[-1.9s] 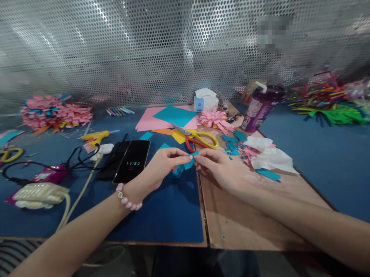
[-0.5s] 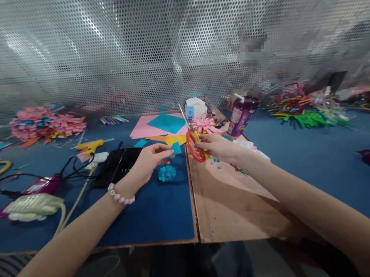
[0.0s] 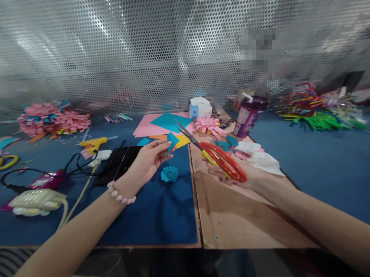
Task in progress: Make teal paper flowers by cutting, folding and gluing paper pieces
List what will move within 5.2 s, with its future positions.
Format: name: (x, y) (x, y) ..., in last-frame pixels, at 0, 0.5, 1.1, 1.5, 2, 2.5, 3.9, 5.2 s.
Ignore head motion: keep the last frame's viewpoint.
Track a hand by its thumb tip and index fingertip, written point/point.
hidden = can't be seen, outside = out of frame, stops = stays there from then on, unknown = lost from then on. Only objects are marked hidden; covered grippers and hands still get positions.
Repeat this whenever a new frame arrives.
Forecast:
scissors with red and yellow handles: (210, 153) (208, 158) (209, 160) (205, 165) (204, 165) (205, 166) (205, 167) (197, 161)
small teal paper piece: (172, 141) (167, 134) (165, 134) (168, 140) (171, 141) (171, 141) (172, 145) (170, 141)
left hand: (171, 144)/(169, 143) (167, 138)/(164, 138) (165, 136)/(163, 139) (168, 141)/(164, 144) (170, 143)/(165, 147) stops
right hand: (208, 155)/(211, 163) (206, 165)/(208, 161) (210, 169)/(212, 169) (206, 169)/(211, 173) (207, 169)/(210, 173) (206, 169)/(210, 174) (211, 173)/(211, 177) (201, 168)/(204, 162)

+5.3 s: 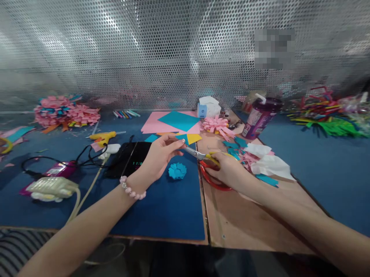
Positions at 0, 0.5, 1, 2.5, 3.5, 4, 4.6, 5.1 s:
small teal paper piece: (183, 139) (199, 155) (204, 162) (208, 166) stops
left hand: (185, 140)/(181, 141) (200, 156)/(199, 155) (205, 164)/(204, 162) (208, 167)/(209, 159) (207, 166)/(205, 163) (206, 167)/(203, 161) (206, 165)/(202, 164) (207, 164)/(202, 168)
right hand: (206, 167)/(209, 161) (210, 159)/(205, 159) (213, 163)/(206, 162) (212, 165)/(209, 168) (212, 169)/(209, 165) (211, 172)/(207, 161) (213, 170)/(208, 165) (214, 173)/(210, 169)

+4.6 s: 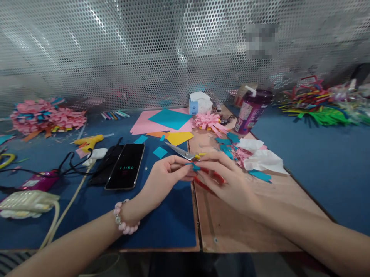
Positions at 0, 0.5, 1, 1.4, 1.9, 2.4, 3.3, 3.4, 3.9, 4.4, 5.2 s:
left hand: (193, 166)/(191, 165) (195, 166)/(190, 169) (194, 165)/(195, 167) (193, 163)/(193, 165) (192, 163)/(191, 164) (196, 168)/(198, 166) (197, 173)/(199, 172) (197, 173)/(199, 173) (197, 174)/(198, 171) (198, 173)/(196, 170) (198, 172)/(195, 168)
right hand: (202, 171)/(195, 166) (203, 174)/(198, 170) (202, 175)/(196, 171) (203, 172)/(196, 166) (202, 171)/(197, 167) (204, 173)/(196, 169) (205, 174)/(198, 169) (205, 174)/(199, 171) (205, 169)/(200, 167) (199, 167)/(200, 176) (202, 167)/(200, 172)

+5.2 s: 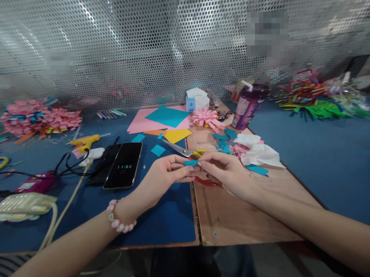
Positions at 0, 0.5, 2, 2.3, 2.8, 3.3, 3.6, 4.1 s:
small teal paper piece: (191, 163) (192, 164) (192, 176) stops
left hand: (195, 168)/(193, 164) (197, 168)/(194, 165) (199, 169)/(200, 177) stops

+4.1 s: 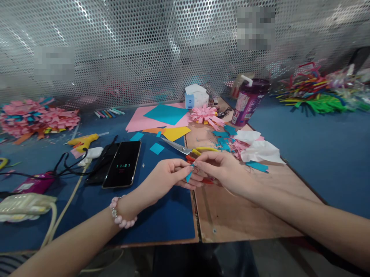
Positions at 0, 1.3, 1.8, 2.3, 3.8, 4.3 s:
small teal paper piece: (190, 174) (191, 165) (192, 161) (195, 169) (192, 162) (192, 161)
left hand: (198, 168)/(197, 174) (195, 165)/(196, 171) (189, 159)/(188, 160) (190, 165)/(191, 162) (192, 163)/(189, 168) (191, 163)/(188, 167)

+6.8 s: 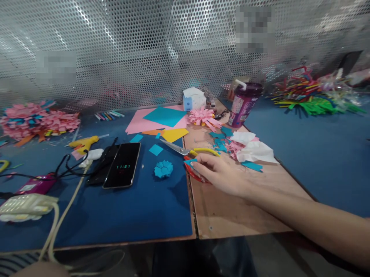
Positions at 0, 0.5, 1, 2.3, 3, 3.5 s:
small teal paper piece: (190, 163) (190, 164) (194, 153) (186, 166) (186, 167) (189, 165)
right hand: (191, 163)/(203, 173) (192, 163)/(203, 175) (198, 156)/(199, 160) (194, 166)/(191, 168) (191, 166)/(193, 169) (189, 168)/(190, 164)

